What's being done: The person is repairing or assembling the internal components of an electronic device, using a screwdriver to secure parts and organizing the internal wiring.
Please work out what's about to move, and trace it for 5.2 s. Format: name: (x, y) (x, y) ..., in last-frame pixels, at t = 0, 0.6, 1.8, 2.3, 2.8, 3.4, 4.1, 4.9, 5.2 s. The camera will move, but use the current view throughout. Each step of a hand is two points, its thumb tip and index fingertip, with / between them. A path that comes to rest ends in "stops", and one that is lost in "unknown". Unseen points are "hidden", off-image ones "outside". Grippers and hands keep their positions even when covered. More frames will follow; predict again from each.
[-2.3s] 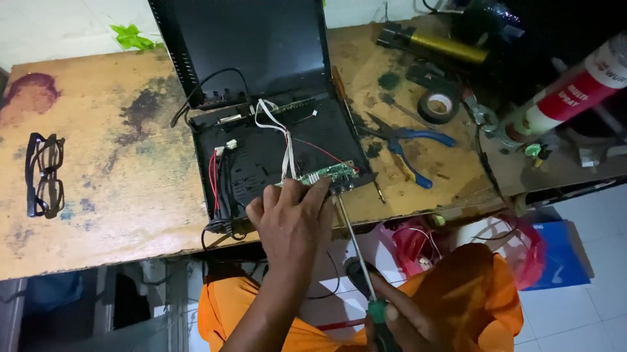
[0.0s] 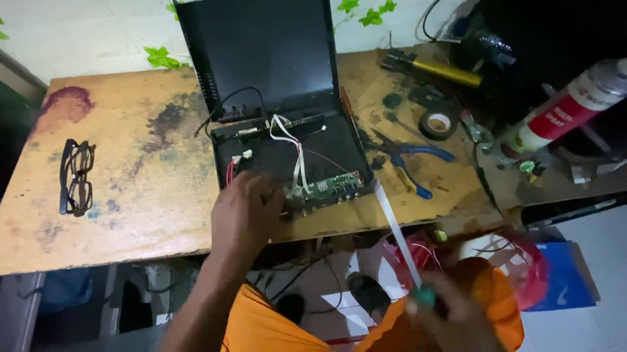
green-handled screwdriver: (415, 278) (376, 150) (326, 165) (302, 174) (307, 171) (299, 188) (344, 185) (345, 186) (353, 177)
left hand: (288, 196)/(287, 190) (290, 189)/(287, 205) (289, 192)/(283, 205) (289, 187)/(283, 200) (283, 189)/(281, 194) (278, 199)/(276, 201) (292, 218)/(291, 199) (301, 217)/(303, 200) (289, 220)/(285, 203)
right hand: (413, 299)/(407, 285) (364, 173)/(368, 156) (336, 182)/(316, 156) (314, 183)/(289, 162) (319, 181)/(291, 155) (311, 196)/(294, 177) (355, 200)/(334, 169) (351, 198)/(336, 172) (357, 190)/(344, 161)

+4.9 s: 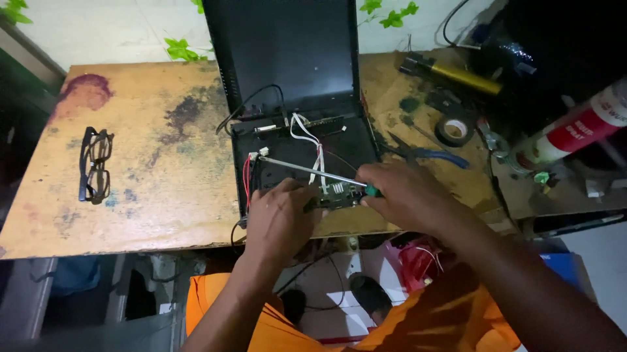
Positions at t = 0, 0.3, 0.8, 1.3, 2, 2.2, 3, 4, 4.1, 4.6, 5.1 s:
green-handled screwdriver: (361, 185) (369, 177) (327, 158) (320, 155) (354, 147) (343, 156) (313, 164) (346, 151) (346, 156) (344, 155) (336, 159)
left hand: (315, 214)/(318, 197) (304, 216)/(300, 199) (307, 216)/(295, 207) (309, 194)/(300, 193) (325, 180)/(313, 195) (322, 178)/(315, 196) (322, 178)/(311, 188) (312, 181)/(309, 196) (312, 181)/(309, 196) (315, 179)/(308, 193) (319, 179)/(314, 191)
right hand: (366, 197)/(352, 170) (373, 190)/(360, 160) (336, 173)/(314, 147) (330, 169)/(308, 146) (346, 163)/(346, 147) (344, 169)/(344, 165) (325, 171)/(312, 160) (345, 165)/(338, 153) (345, 167)/(340, 157) (344, 167)/(341, 157) (344, 169)/(332, 153)

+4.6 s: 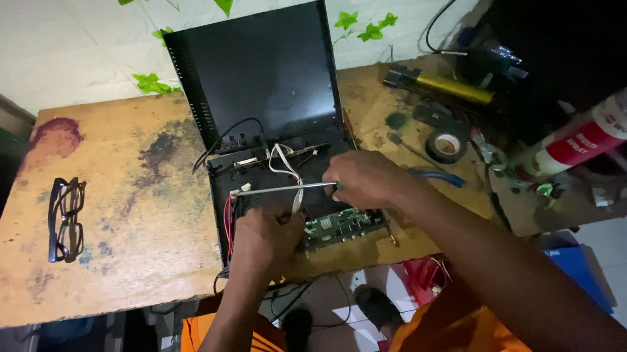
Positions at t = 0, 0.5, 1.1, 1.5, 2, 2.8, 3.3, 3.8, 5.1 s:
green-handled screwdriver: (329, 184) (322, 188) (327, 181) (338, 171) (357, 182) (313, 190) (371, 238) (413, 315) (398, 329)
left hand: (299, 216)/(294, 230) (303, 217)/(300, 229) (303, 218)/(299, 233) (300, 219)/(298, 231) (295, 217)/(290, 212) (293, 211)/(295, 206) (278, 203)/(276, 209) (289, 192)/(296, 185) (291, 200)/(296, 206)
right hand: (330, 197)/(327, 185) (330, 199)/(317, 181) (326, 200)/(322, 187) (330, 193)/(331, 176) (343, 206)/(337, 186) (299, 211)/(301, 193) (355, 254)/(347, 234) (401, 336)/(388, 320) (388, 327)/(377, 328)

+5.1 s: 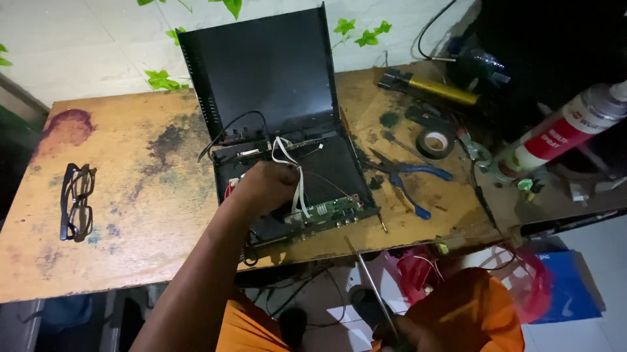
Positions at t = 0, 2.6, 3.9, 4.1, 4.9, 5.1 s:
green-handled screwdriver: (390, 321) hidden (395, 226) (444, 201) (394, 198) (395, 182)
left hand: (290, 190)/(294, 195) (290, 194)/(285, 198) (296, 191)/(301, 191) (303, 191)/(306, 182) stops

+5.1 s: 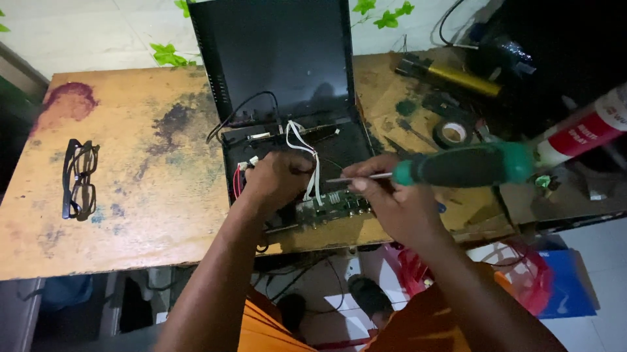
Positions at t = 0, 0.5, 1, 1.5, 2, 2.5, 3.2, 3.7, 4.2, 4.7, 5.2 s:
green-handled screwdriver: (415, 172) (400, 176) (428, 170) (418, 169) (423, 170) (423, 168) (411, 161) (408, 164) (415, 159) (419, 153) (421, 155)
right hand: (359, 179)/(358, 175) (348, 181)/(345, 175) (355, 177)/(353, 174) (350, 179)/(349, 173) (362, 177)/(359, 172) (358, 178)/(356, 173) (353, 176)/(350, 174) (349, 177)/(346, 173) (359, 173)/(355, 170) (364, 168)/(361, 166) (368, 168)/(366, 165)

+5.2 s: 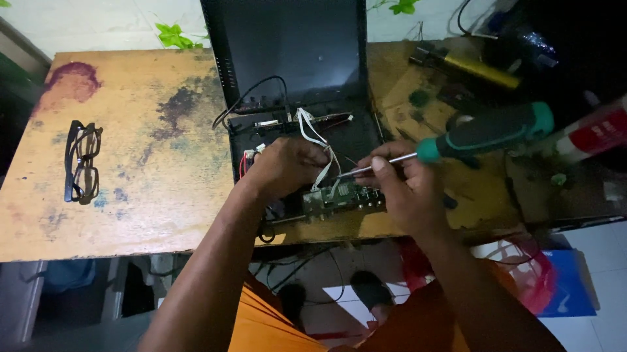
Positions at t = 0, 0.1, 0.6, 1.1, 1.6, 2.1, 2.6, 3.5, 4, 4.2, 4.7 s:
green-handled screwdriver: (437, 148) (441, 150) (448, 150) (438, 146) (411, 143) (413, 147) (398, 146) (406, 141) (401, 143) (409, 143) (408, 142)
right hand: (381, 159)/(377, 156) (383, 159)/(379, 156) (388, 157)/(384, 155) (378, 159)/(375, 156) (359, 161)/(357, 155) (358, 163)/(354, 157) (351, 168)/(347, 161) stops

